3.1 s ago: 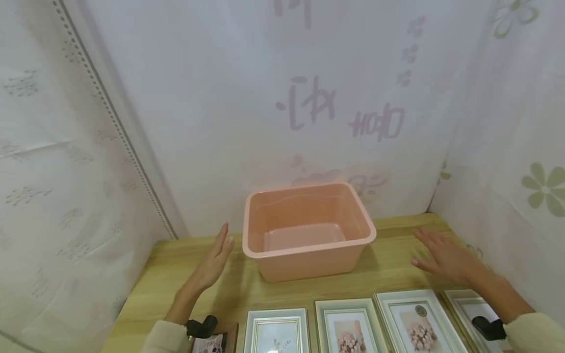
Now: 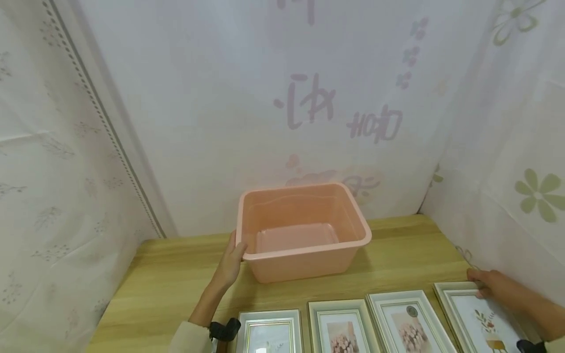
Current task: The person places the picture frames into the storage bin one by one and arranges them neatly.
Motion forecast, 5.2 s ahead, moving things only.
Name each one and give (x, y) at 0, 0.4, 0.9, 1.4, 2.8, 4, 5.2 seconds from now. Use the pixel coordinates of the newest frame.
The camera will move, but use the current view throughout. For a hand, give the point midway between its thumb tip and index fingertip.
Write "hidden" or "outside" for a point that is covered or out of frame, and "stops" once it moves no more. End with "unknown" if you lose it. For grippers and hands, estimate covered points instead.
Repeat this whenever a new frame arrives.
cream picture frame with deer print: (484, 319) (489, 311) (479, 264) (446, 223) (351, 203) (334, 182) (343, 198)

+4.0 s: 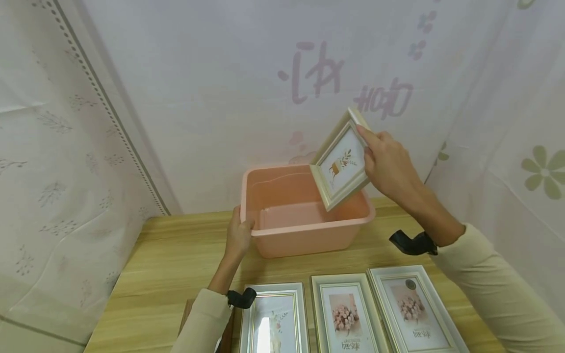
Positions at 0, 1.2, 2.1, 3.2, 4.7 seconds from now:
cream picture frame with deer print: (342, 163) (350, 179) (346, 189) (345, 195) (347, 194)
right hand: (359, 137) (357, 156) (348, 177) (348, 176) (390, 257)

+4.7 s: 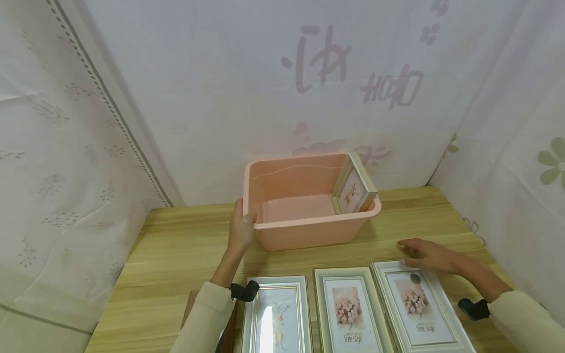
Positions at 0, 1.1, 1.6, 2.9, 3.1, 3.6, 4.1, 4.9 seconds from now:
white picture frame with rose print and round sticker: (417, 303) (418, 299) (414, 260) (414, 228) (406, 212) (392, 183) (375, 162) (361, 169)
right hand: (396, 254) (404, 263) (416, 227) (424, 197) (426, 182) (418, 159) (401, 137) (376, 148)

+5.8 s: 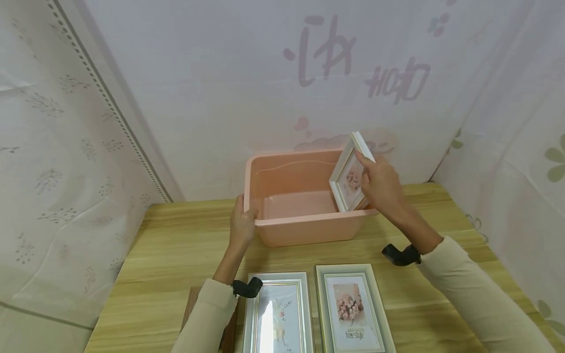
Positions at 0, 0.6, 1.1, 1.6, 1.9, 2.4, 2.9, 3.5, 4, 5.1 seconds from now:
white picture frame with rose print and round sticker: (352, 177) (343, 184) (339, 186) (339, 185) (340, 186) (345, 186) stops
right hand: (357, 160) (342, 174) (334, 178) (340, 177) (340, 179) (336, 184) (338, 200) (336, 236) (338, 251) (346, 274)

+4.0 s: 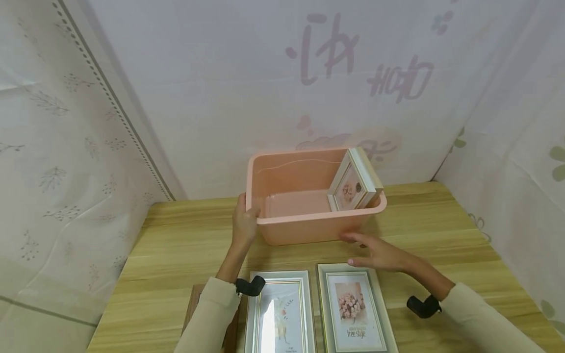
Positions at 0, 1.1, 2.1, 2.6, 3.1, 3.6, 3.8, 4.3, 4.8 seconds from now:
blue and gold picture frame with rose print: (352, 308) (353, 307) (361, 301) (357, 284) (363, 253) (364, 218) (365, 204) (365, 178) (365, 173)
right hand: (340, 249) (348, 273) (357, 266) (357, 245) (376, 219) (390, 186) (392, 173) (394, 148) (395, 143)

